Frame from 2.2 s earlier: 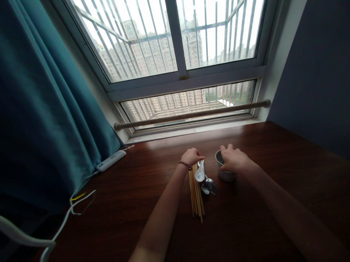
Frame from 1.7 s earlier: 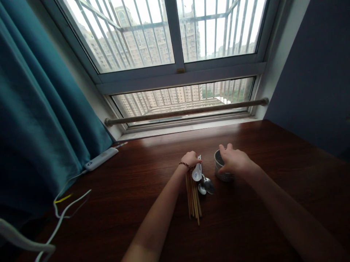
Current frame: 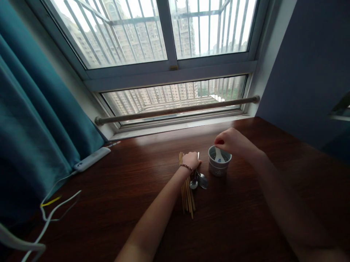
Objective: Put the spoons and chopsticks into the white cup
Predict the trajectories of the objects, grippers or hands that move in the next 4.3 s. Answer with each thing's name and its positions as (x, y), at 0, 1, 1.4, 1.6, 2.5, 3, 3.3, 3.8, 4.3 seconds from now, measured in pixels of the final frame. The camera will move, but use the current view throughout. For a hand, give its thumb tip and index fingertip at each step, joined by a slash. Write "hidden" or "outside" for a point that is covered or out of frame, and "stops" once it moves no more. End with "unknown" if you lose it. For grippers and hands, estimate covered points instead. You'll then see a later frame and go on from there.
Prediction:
round metal spoon: (195, 179) (187, 154) (171, 145) (170, 144) (202, 141) (205, 145) (207, 148) (208, 152) (208, 151)
oval metal spoon: (201, 178) (201, 178) (201, 178) (201, 178) (191, 162) (193, 163) hidden hidden hidden
left hand: (201, 162)/(196, 160) (182, 138)/(182, 142) (160, 129)/(160, 134) (159, 129)/(159, 134) (189, 130)/(191, 134) (198, 136)/(199, 140) (205, 141)/(205, 145) (207, 146)/(207, 152) (204, 139)/(202, 140)
right hand: (218, 144)/(216, 147) (210, 150)/(210, 154) (210, 150)/(211, 155) (208, 151)/(211, 154) (195, 169)/(193, 169) (194, 170)/(193, 170) unknown

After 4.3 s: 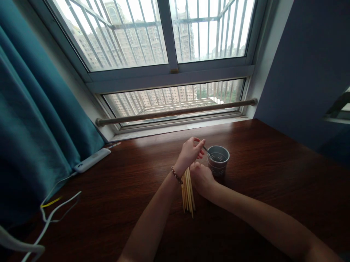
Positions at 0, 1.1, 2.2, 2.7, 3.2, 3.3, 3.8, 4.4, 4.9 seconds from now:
pair of darker wooden chopsticks: (184, 192) (184, 192) (184, 192) (177, 184) (176, 183) (175, 182) (172, 158) (192, 135) (202, 141)
left hand: (204, 140)/(202, 141) (178, 153)/(174, 155) (181, 165)/(179, 165) (183, 165)/(181, 164) (182, 163)/(178, 164) (181, 162)/(178, 164) (170, 139)/(169, 139) (190, 130)/(188, 129) (201, 138)/(200, 137)
right hand: (195, 173)/(193, 171) (213, 155)/(212, 157) (190, 171)/(193, 172) (187, 173)/(192, 172) stops

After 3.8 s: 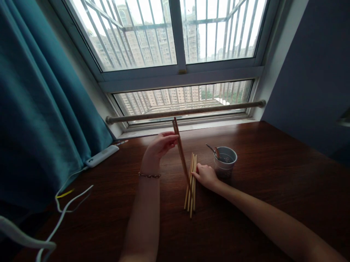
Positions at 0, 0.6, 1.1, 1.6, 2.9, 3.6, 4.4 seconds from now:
pair of darker wooden chopsticks: (182, 156) (206, 134) (211, 141) stops
pair of light wooden chopsticks: (194, 185) (194, 185) (194, 185) (194, 185) (216, 183) (226, 133) (224, 133)
pair of light wooden chopsticks: (189, 187) (189, 187) (189, 187) (189, 187) hidden (182, 179) (177, 166)
left hand: (179, 138)/(178, 137) (200, 129)/(198, 128) (210, 138)/(208, 137) (208, 140)/(206, 136) unknown
right hand: (193, 172)/(198, 172) (193, 172)/(199, 171) (194, 172)/(198, 170) (195, 172)/(199, 172) (209, 167)/(210, 164) (226, 136)/(227, 130) (225, 136)/(225, 130)

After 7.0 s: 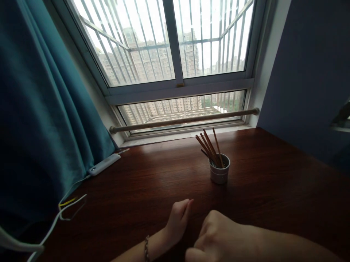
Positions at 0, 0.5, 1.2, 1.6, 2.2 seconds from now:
white cup: (220, 170) (220, 170) (220, 170) (219, 168) (232, 162)
left hand: (192, 203)/(188, 216) (171, 236)/(173, 199) (178, 209)/(185, 211) (179, 208)/(184, 218) (180, 210)/(184, 220)
right hand: outside (174, 246)/(176, 200) (199, 180)/(200, 186) (195, 185)/(200, 169) (207, 171)/(216, 161)

